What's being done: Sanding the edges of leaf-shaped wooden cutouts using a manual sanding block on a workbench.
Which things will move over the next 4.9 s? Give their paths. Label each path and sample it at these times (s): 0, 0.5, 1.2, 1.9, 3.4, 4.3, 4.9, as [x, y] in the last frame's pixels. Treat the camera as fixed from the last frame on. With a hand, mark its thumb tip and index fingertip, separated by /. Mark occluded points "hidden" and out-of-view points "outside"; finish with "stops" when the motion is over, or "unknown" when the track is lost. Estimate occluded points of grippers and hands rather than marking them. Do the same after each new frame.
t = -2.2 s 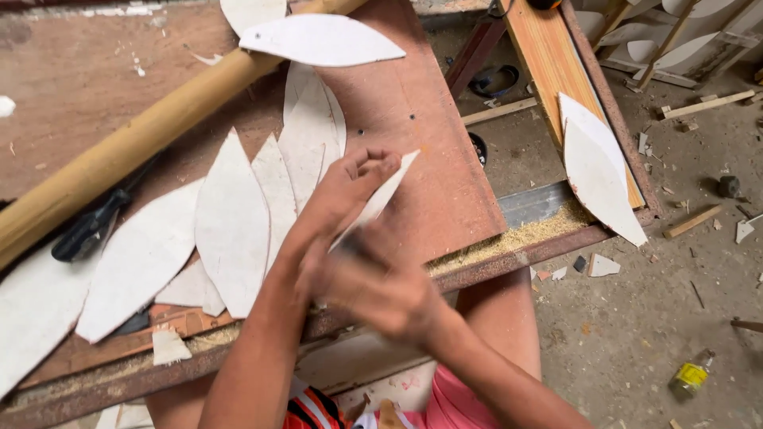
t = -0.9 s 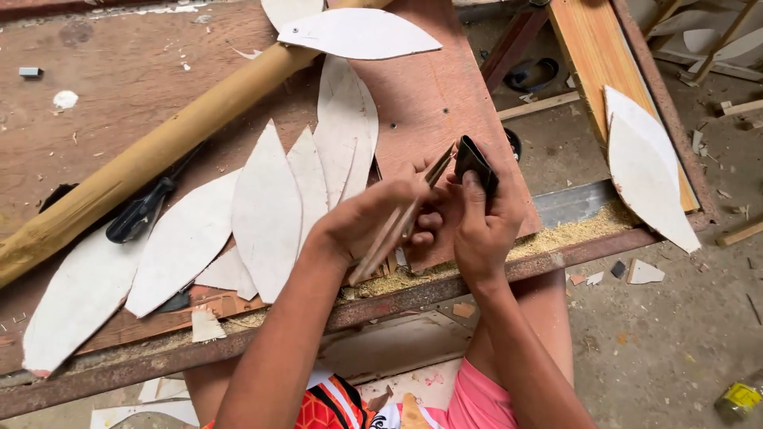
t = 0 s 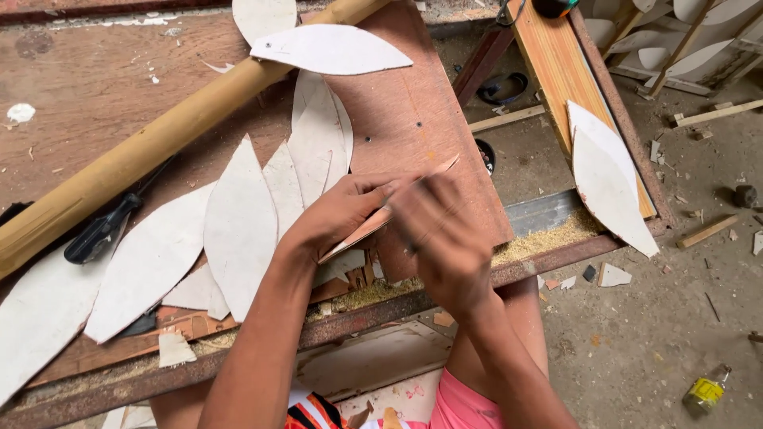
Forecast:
leaf cutout with peeling reddish-brown back: [379, 217] [376, 219] [387, 219] [394, 205] [421, 171] [509, 102] [499, 138]
black sanding block: [411, 205] [420, 199] [433, 190] [461, 223] [459, 210] [483, 181] [483, 181]
left hand: [401, 179]/[419, 170] [403, 175]/[417, 172] [402, 177]/[417, 179] [390, 182]/[398, 187] [401, 166]/[418, 171] [388, 161]/[408, 169] [403, 175]/[416, 176]
right hand: [407, 223]/[384, 205] [407, 226]/[379, 211] [457, 192]/[417, 169] [460, 210]/[455, 176] [429, 217]/[429, 217] [536, 178]/[534, 158] [585, 204]/[623, 182]

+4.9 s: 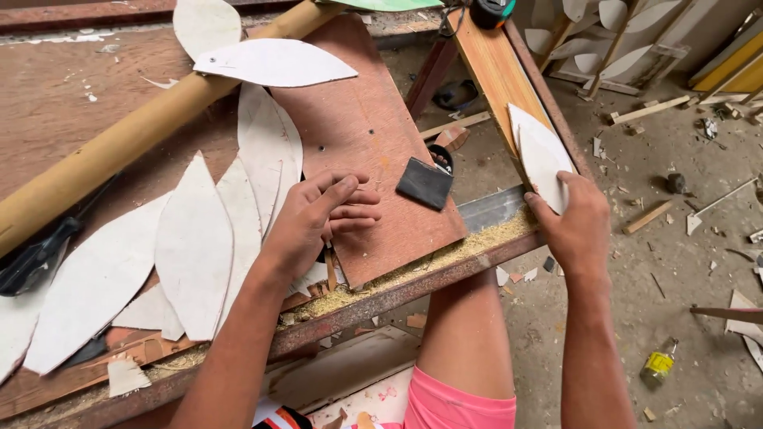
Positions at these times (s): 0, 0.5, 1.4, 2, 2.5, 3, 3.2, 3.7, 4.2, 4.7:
white leaf-shaped wooden cutout: [547, 170] [394, 189] [345, 199] [343, 194] [338, 199] [384, 200] [388, 200] [384, 204] [384, 213] [393, 208]
left hand: [353, 178]/[368, 179] [366, 194]/[365, 177] [336, 182]/[335, 158] [330, 172]/[318, 148] [313, 156]/[321, 153] [358, 198]/[350, 179] [360, 197]/[352, 183] [356, 191]/[349, 183] [353, 196]/[346, 189] [360, 200]/[349, 193]
right hand: [530, 197]/[560, 175] [382, 239]/[410, 188] [398, 216]/[412, 166] [384, 260]/[386, 220] [379, 254]/[365, 242] [459, 212]/[457, 203] [461, 207]/[459, 198] [460, 212]/[465, 197] [463, 226]/[473, 218] [472, 211]/[479, 215]

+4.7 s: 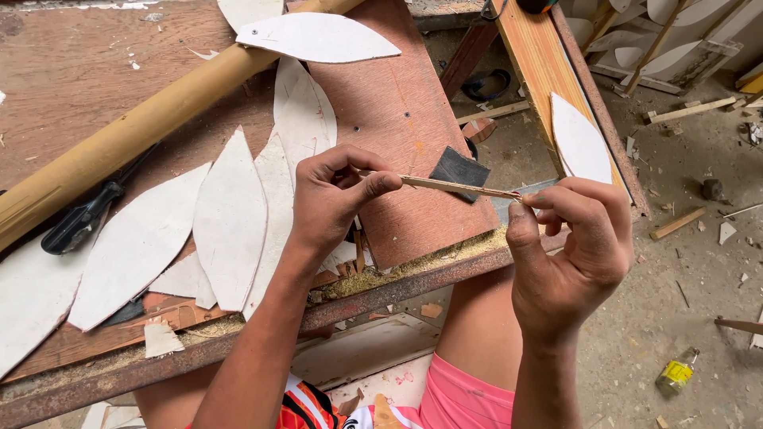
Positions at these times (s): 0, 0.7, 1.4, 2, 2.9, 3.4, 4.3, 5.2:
white leaf-shaped wooden cutout: [448, 187] [446, 170] [454, 167] [457, 164] [464, 168] [458, 160] [449, 160] [351, 111]
left hand: [400, 181]/[388, 173] [399, 165]/[399, 168] [418, 162]/[395, 173] [420, 161]/[392, 172] [431, 177]/[398, 184] [433, 178]/[401, 180] [429, 180]/[389, 168] [353, 130]/[340, 173]
right hand: [522, 198]/[529, 202] [528, 175]/[527, 182] [531, 168]/[534, 178] [524, 171]/[530, 178] [523, 172]/[520, 172] [515, 156]/[518, 156] [526, 157]/[524, 158] [571, 182]/[567, 193]

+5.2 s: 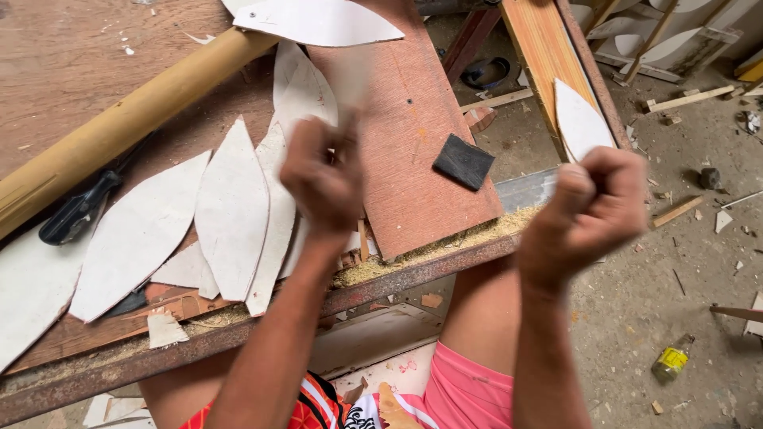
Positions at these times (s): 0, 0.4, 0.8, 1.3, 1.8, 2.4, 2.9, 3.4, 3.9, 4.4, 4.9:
black sanding block: [463, 162] [463, 162] [465, 156] [545, 162] [435, 161] [437, 161] [435, 189] [432, 219] [437, 184] [444, 185] [452, 170]
white leaf-shaped wooden cutout: [349, 95] [374, 97] [395, 153] [405, 209] [409, 221] [413, 219] [418, 234] [415, 243] [415, 246] [388, 259] [389, 239]
left hand: [352, 115]/[339, 160] [363, 126]/[351, 148] [377, 162]/[387, 136] [382, 243]/[409, 203] [389, 260]/[421, 196] [391, 264]/[411, 209] [384, 289]/[411, 223] [382, 310]/[406, 241] [384, 315]/[408, 241] [361, 321]/[382, 259] [367, 281]/[377, 241]
right hand: [577, 167]/[573, 178] [552, 128]/[576, 138] [454, 169]/[479, 128] [536, 167]/[558, 158] [452, 206]/[429, 159] [459, 204]/[433, 164] [463, 237]/[429, 207] [461, 255]/[429, 237] [469, 233]/[431, 202] [450, 205]/[435, 179] [452, 192]/[450, 162]

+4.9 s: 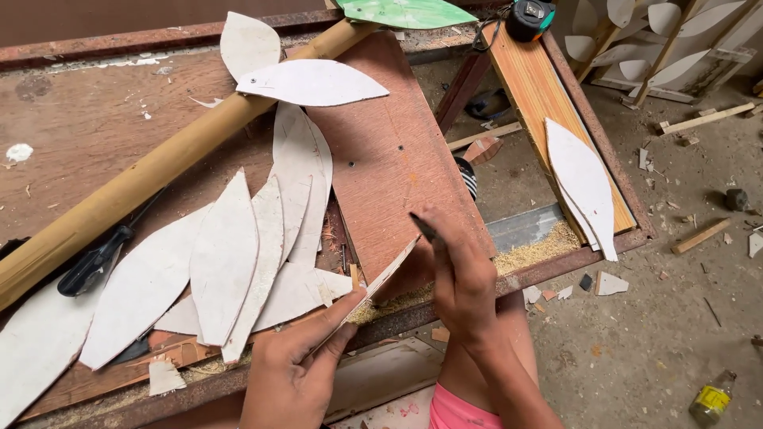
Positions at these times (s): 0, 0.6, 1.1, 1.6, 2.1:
black sanding block: [424, 228] [423, 285] [429, 250] [430, 248] [434, 236]
white leaf-shaped wooden cutout: [372, 290] [392, 287] [404, 277] [414, 278] [418, 262]
left hand: [351, 331]/[360, 292] [365, 332]/[394, 286] [376, 325]/[402, 282] [384, 331]/[412, 280] [403, 310]/[411, 265]
right hand: [434, 242]/[430, 215] [429, 286]/[420, 247] [432, 266]/[428, 226] [450, 263]/[426, 227] [437, 249]/[435, 214]

